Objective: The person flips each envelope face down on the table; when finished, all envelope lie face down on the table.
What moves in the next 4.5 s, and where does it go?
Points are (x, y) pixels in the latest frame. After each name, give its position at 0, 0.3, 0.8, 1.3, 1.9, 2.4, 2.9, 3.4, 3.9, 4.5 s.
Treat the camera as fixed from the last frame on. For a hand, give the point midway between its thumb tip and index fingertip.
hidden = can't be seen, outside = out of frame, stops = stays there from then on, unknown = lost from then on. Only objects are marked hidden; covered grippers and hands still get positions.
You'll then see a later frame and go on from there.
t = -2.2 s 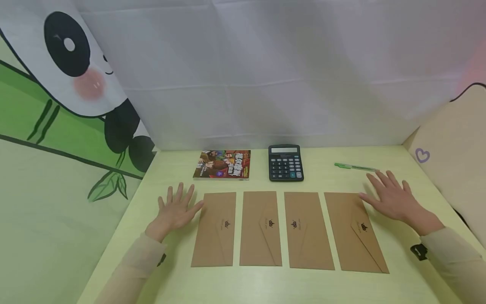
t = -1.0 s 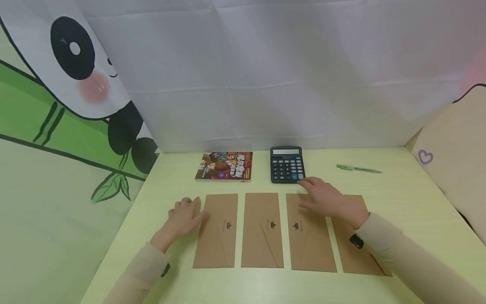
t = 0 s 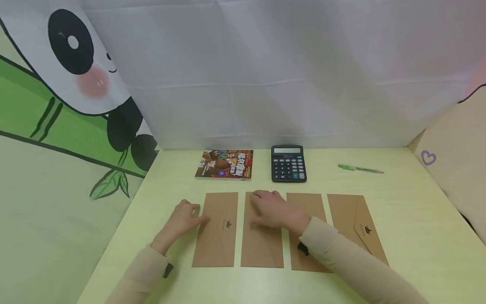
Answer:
left hand: (197, 211) (198, 213) (200, 215) (198, 219) (201, 217) (201, 217) (202, 216) (202, 220) (201, 221) (195, 217)
right hand: (243, 209) (237, 219) (236, 225) (233, 229) stops

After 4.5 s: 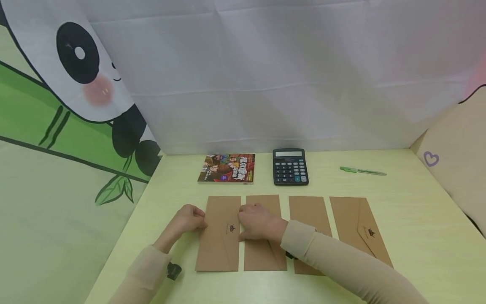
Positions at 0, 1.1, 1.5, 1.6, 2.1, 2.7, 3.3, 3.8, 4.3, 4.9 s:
brown paper envelope: (220, 232) (219, 229) (219, 227) (219, 226) (221, 225) (225, 225) (227, 225) (226, 224) (226, 224) (222, 223)
left hand: (198, 221) (199, 210) (203, 206) (204, 205) (213, 207) (221, 213) (222, 216) (222, 217) (220, 215) (215, 216)
right hand: (235, 232) (223, 227) (216, 220) (216, 218) (214, 212) (217, 208) (218, 205) stops

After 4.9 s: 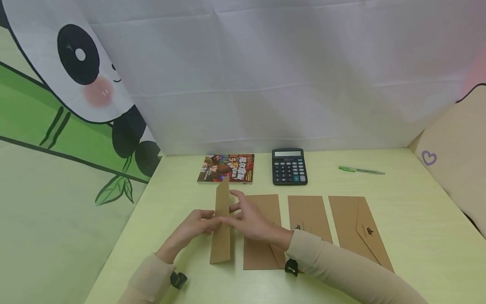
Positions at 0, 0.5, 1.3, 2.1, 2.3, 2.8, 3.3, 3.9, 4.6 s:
brown paper envelope: (222, 222) (217, 225) (215, 229) stops
left hand: (215, 216) (208, 218) (201, 222) (203, 228) (203, 228) (202, 228) (202, 224) (233, 224) (240, 237)
right hand: (219, 203) (222, 211) (226, 219) (228, 233) (228, 232) (228, 234) (228, 231) (243, 221) (265, 218)

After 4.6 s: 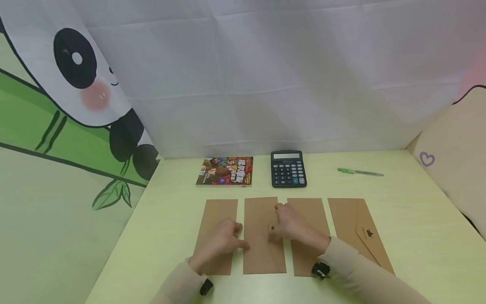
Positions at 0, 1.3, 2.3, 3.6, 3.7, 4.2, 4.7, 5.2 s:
brown paper envelope: (263, 234) (263, 234) (264, 231) (259, 229) (258, 229) (257, 227) (256, 226) (254, 225)
left hand: (239, 241) (236, 242) (244, 236) (253, 222) (253, 221) (253, 217) (251, 213) (248, 210)
right hand: (264, 221) (269, 220) (271, 214) (261, 217) (260, 217) (256, 221) (250, 222) (250, 220)

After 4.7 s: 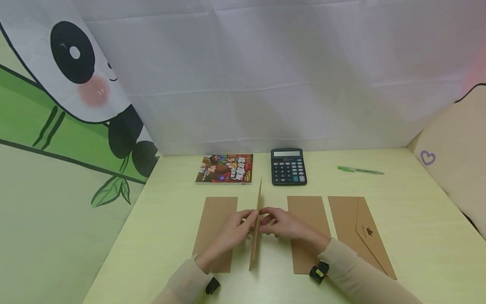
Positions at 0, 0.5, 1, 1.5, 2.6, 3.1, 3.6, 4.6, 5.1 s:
left hand: (252, 211) (248, 208) (244, 210) (238, 209) (237, 219) (237, 221) (239, 225) (242, 234) (243, 234)
right hand: (250, 220) (250, 218) (250, 215) (254, 218) (264, 221) (265, 222) (264, 224) stops

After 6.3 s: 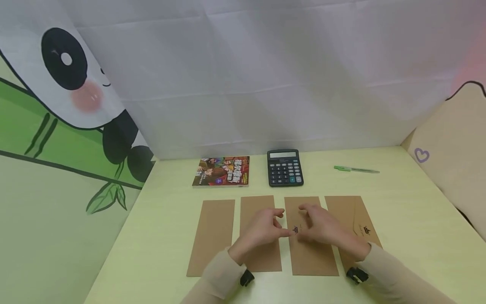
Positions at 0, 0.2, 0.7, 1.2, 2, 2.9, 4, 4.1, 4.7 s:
left hand: (282, 222) (283, 226) (280, 242) (282, 245) (284, 247) (297, 241) (302, 216) stops
right hand: (291, 220) (299, 220) (311, 223) (312, 221) (314, 221) (320, 214) (301, 228) stops

